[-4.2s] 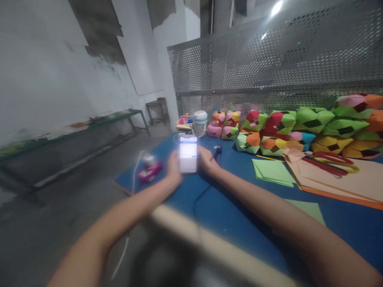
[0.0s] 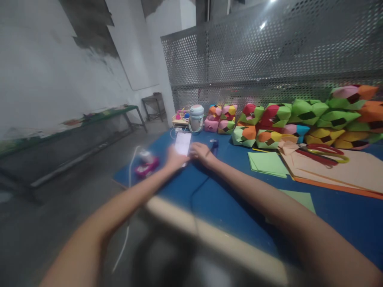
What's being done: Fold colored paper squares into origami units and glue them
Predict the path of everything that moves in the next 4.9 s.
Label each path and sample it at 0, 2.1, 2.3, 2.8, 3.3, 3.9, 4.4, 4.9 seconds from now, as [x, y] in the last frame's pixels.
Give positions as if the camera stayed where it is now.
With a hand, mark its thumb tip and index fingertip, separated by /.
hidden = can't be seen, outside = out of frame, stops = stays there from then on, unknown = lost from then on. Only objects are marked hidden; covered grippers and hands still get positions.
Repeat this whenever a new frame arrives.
smartphone: [183, 146] [177, 140] stops
light green paper square: [296, 204] [296, 204] [296, 204] [296, 204] [296, 204] [296, 204] [296, 204] [318, 197]
left hand: [191, 158]/[183, 148] [183, 148]/[170, 139] [184, 146]/[172, 138] [233, 143]/[240, 131] [266, 182]/[267, 182] [261, 179]/[255, 181] [252, 172]/[249, 177] [262, 182]/[264, 172]
right hand: [190, 148]/[189, 146] [263, 204]/[275, 223] [264, 207]/[270, 218] [291, 184]/[300, 200] [348, 177]/[356, 190] [347, 188]/[362, 201] [320, 177]/[331, 193] [285, 191]/[283, 194]

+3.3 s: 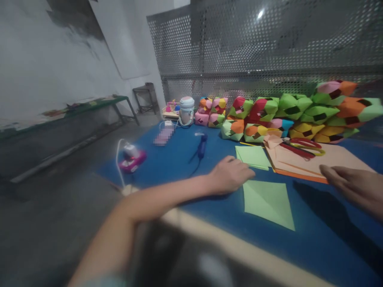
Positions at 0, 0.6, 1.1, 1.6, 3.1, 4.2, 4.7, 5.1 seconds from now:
light green paper square: [267, 202] [267, 202] [267, 202] [258, 192] [248, 187] [249, 192] stops
left hand: [246, 175]/[249, 175] [242, 172]/[238, 174] [235, 165]/[232, 170] [243, 175]/[246, 165] [228, 176]/[233, 178] [233, 180]/[244, 186] [231, 183]/[232, 188] [240, 184]/[237, 183]
right hand: [318, 169]/[323, 180] [317, 178]/[327, 189] [294, 169]/[303, 183] [263, 183]/[262, 185] [255, 185]/[248, 177] [259, 188]/[245, 184] [272, 195]/[268, 200] [275, 197]/[261, 194]

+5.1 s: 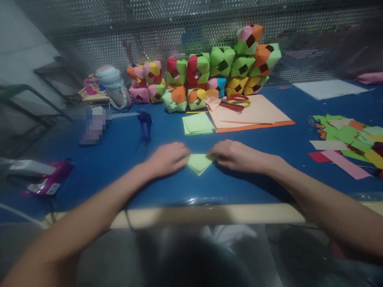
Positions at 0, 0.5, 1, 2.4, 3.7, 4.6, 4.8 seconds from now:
light green paper square: [199, 163] [200, 152] [200, 148] [201, 151] [200, 163] [198, 147] [200, 151]
left hand: [188, 159]/[188, 158] [191, 149]/[190, 153] [193, 146]/[193, 139] [196, 149]/[197, 141] [190, 158]/[201, 154] [197, 147]/[195, 139] [196, 148]/[196, 140]
right hand: [217, 159]/[208, 161] [211, 150]/[206, 140] [209, 145]/[208, 127] [207, 144]/[206, 147] [211, 159]/[211, 163] [205, 147]/[200, 149] [206, 145]/[202, 145]

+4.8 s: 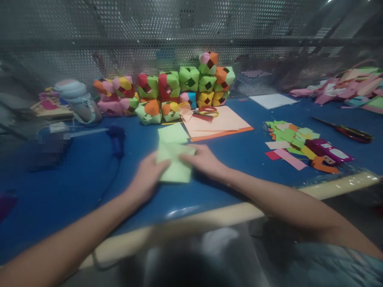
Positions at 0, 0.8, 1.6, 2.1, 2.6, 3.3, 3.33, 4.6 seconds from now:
light green paper square: [175, 163] [177, 166] [178, 172] [177, 172] [176, 171] [176, 177] stops
left hand: [172, 161]/[172, 153] [169, 161]/[173, 153] [174, 163]/[178, 167] [175, 165]/[179, 166] [175, 166]/[175, 168] [173, 161]/[175, 162] [173, 161]/[175, 162] [177, 166]/[176, 169]
right hand: [180, 156]/[177, 157] [182, 156]/[183, 153] [178, 164]/[176, 165] [181, 164]/[178, 163] [180, 163]/[178, 163] [181, 164]/[179, 168] [181, 164]/[179, 168] [178, 166]/[178, 167]

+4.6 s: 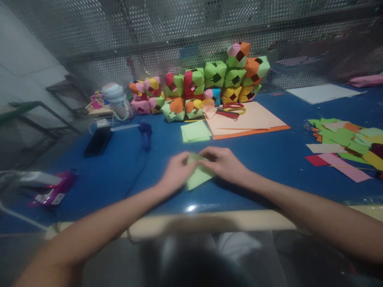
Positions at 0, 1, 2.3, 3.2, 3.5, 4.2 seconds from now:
left hand: [199, 162]/[197, 164] [196, 163]/[199, 167] [193, 168]/[200, 159] [195, 159]/[198, 159] stops
right hand: [200, 161]/[199, 162] [202, 162]/[198, 164] [203, 160]/[204, 161] [202, 154]/[201, 162] [200, 161]/[200, 164] [203, 158]/[203, 163]

